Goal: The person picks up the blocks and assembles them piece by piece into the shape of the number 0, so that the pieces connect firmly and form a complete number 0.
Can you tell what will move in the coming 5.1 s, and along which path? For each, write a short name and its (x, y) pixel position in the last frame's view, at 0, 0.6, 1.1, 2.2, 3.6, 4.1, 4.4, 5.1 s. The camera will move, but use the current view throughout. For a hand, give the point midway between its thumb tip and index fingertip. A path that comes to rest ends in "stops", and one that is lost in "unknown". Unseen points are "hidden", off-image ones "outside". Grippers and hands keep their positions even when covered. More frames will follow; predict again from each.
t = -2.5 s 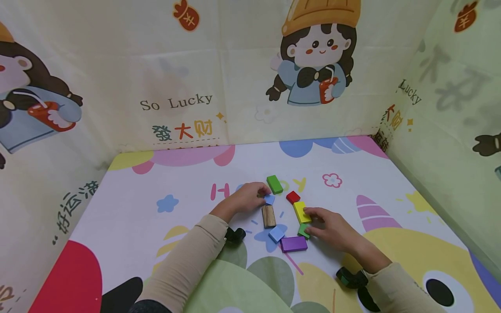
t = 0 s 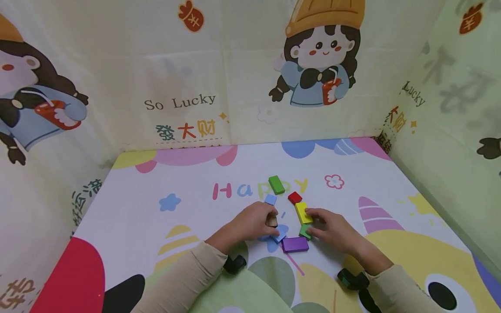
right hand: (307, 224) (307, 223) (302, 209) (278, 186) stops

